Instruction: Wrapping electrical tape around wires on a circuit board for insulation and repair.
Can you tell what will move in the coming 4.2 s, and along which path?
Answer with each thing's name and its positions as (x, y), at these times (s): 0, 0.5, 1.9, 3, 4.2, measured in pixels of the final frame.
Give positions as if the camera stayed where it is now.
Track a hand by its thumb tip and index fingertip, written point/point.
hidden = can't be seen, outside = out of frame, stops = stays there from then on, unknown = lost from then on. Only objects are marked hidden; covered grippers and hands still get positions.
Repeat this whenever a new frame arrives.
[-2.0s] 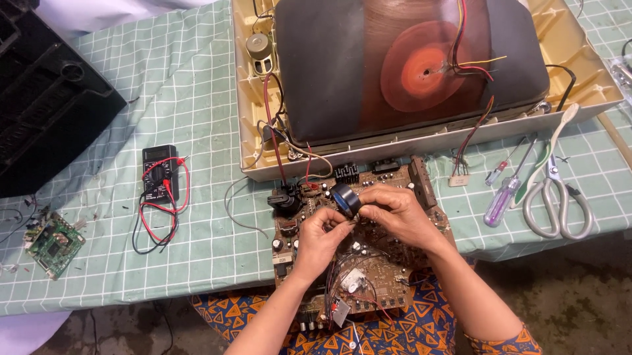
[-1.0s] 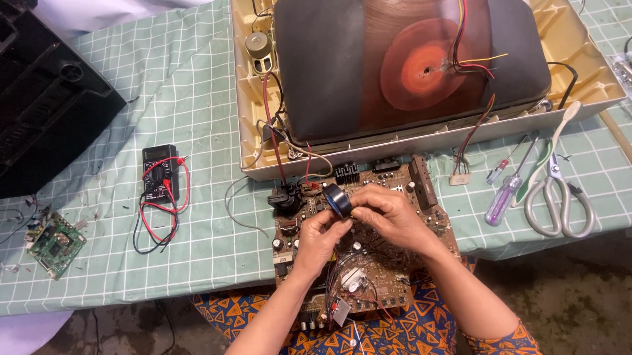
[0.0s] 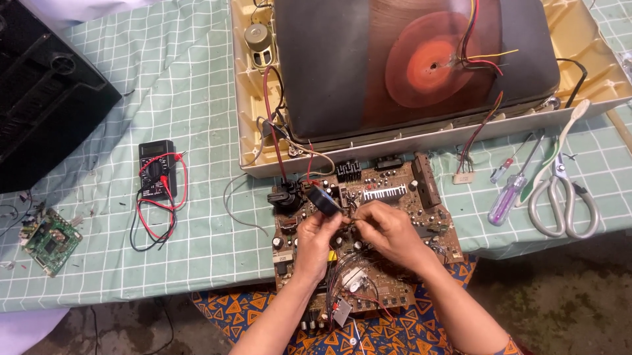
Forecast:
black electrical tape roll: (325, 201) (332, 200) (359, 215) (345, 222) (323, 211)
thin black wires: (348, 219) (351, 217) (350, 230) (347, 242) (349, 221)
left hand: (338, 216)/(342, 211) (346, 219)/(350, 215) (362, 223)/(358, 222) (363, 237)/(336, 198) (341, 225)/(316, 193)
right hand: (358, 222)/(360, 222) (369, 213)/(356, 204) (358, 232)/(359, 228) (349, 240)/(349, 235) (562, 215)/(586, 204)

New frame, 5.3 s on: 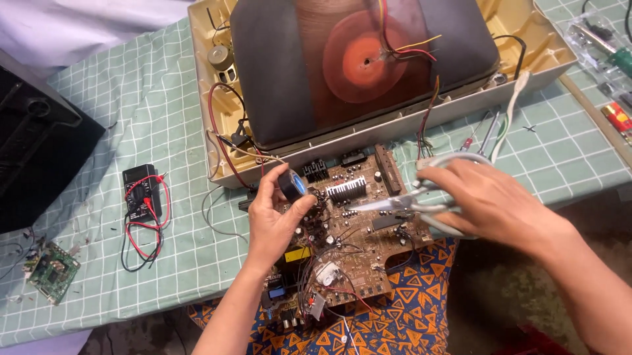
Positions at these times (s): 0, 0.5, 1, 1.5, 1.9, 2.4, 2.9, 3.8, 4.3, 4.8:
black electrical tape roll: (292, 186) (289, 189) (286, 189) (287, 191) (288, 190) (286, 191) (257, 202) (213, 234) (216, 234) (199, 235)
grey-handled scissors: (420, 200) (388, 195) (355, 190) (343, 189) (343, 192) (344, 197) (371, 180) (530, 172) (517, 166) (522, 174)
left hand: (310, 198)/(288, 167) (308, 199)/(279, 169) (306, 200)/(277, 170) (309, 202)/(280, 171) (309, 202)/(281, 172) (306, 203)/(279, 172) (276, 215)/(250, 182) (216, 246)/(198, 215) (216, 245)/(211, 216) (217, 234)/(192, 221)
right hand: (430, 217)/(422, 176) (386, 222)/(380, 161) (367, 210)/(356, 153) (356, 205)/(338, 157) (360, 195)/(338, 158) (364, 197)/(339, 163) (392, 189)/(377, 136) (526, 177)/(553, 161) (524, 174)/(544, 162) (519, 165)/(523, 161)

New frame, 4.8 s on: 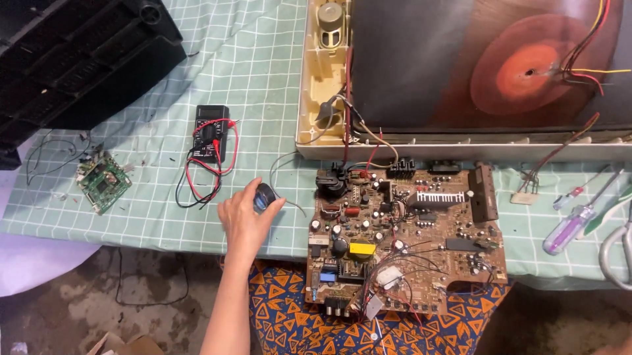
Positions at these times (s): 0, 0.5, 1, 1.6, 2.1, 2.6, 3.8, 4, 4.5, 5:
left hand: (283, 202)/(260, 180) (279, 207)/(254, 184) (380, 215)/(384, 205) (387, 221)/(394, 209) (386, 210)/(395, 210) (392, 218)/(394, 218) (391, 214)/(396, 220) (388, 210)/(400, 212) (392, 214)/(398, 219) (392, 214)/(400, 220)
right hand: (617, 232)/(620, 229) (534, 234)/(533, 232) (421, 209)/(414, 202) (401, 207)/(398, 207) (402, 206)/(399, 210) (402, 206)/(396, 206) (403, 209)/(398, 206) (405, 207)/(400, 206) stops

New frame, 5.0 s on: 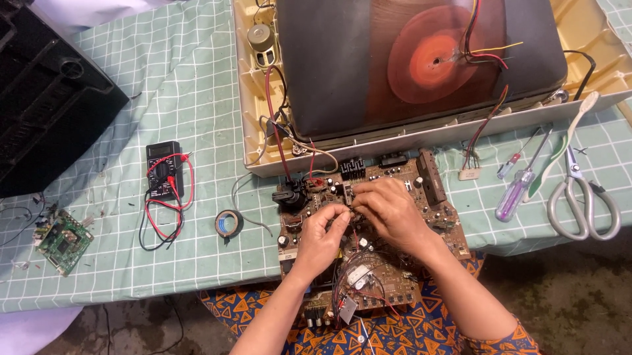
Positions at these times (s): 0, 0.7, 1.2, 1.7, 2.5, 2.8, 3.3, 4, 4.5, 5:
thin black wires: (352, 210) (352, 210) (356, 213) (366, 217) (367, 218) (365, 214) (368, 215) (365, 214) (362, 212) (360, 211)
left hand: (346, 214)/(354, 218) (344, 212)/(351, 213) (329, 212)/(337, 214) (360, 228)/(365, 220) (359, 227)/(358, 223) (351, 220)/(353, 218) (363, 223)/(361, 210) (354, 208)/(360, 206) stops
right hand: (357, 205)/(355, 201) (370, 221)/(371, 200) (377, 217)/(375, 214) (376, 219)/(374, 213) (374, 217)/(370, 213) (376, 216)/(371, 212) (376, 216)/(372, 213) (374, 223)/(372, 223) (367, 222)/(364, 215) (365, 225)/(363, 212)

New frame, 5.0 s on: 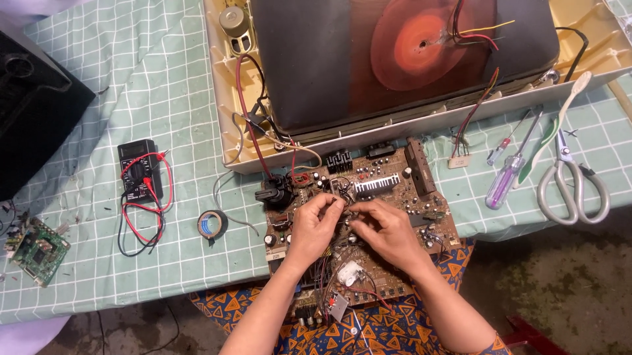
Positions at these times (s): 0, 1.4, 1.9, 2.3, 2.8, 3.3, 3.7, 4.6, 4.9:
left hand: (340, 202)/(346, 204) (342, 203)/(348, 199) (341, 201)/(349, 198) (340, 200)/(348, 197) (340, 202)/(349, 199) (345, 206)/(351, 202) (346, 205)/(351, 202) (347, 208)/(353, 206) (348, 212)/(352, 212)
right hand: (353, 222)/(351, 208) (369, 205)/(365, 203) (373, 202)/(368, 199) (382, 197)/(378, 192) (374, 209)/(364, 203) (371, 203)/(363, 198) (354, 216)/(347, 212) (361, 208)/(357, 208) (358, 210)/(350, 199)

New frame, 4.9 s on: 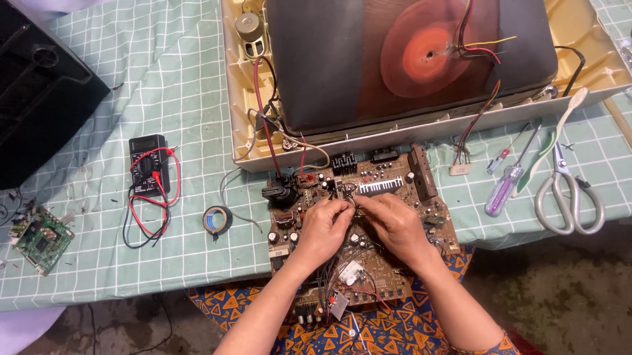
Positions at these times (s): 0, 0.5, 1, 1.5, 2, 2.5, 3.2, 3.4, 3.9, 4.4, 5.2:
black electrical tape roll: (217, 219) (217, 219) (217, 219) (215, 219) (277, 230) (375, 244) stops
thin black wires: (354, 203) (352, 210) (362, 217) (360, 214) (355, 218) (359, 205) (356, 207) (352, 205) (350, 204) (353, 207) (349, 209)
left hand: (351, 212)/(355, 212) (348, 214)/(349, 215) (237, 230)/(235, 215) (207, 237)/(211, 224) (270, 247)/(274, 241) (377, 267)/(378, 254) (360, 231)/(366, 230) (347, 214)/(350, 199) (343, 215)/(347, 197) (348, 211)/(353, 206) (345, 213)/(350, 211)
right hand: (361, 210)/(354, 199) (362, 214)/(359, 205) (371, 211)/(371, 205) (368, 211)/(365, 206) (363, 218)/(362, 211) (368, 207)/(367, 199) (366, 208)/(363, 202) (360, 205)/(358, 204) (361, 205)/(358, 203) (358, 205)/(355, 204) (386, 215)/(384, 210)

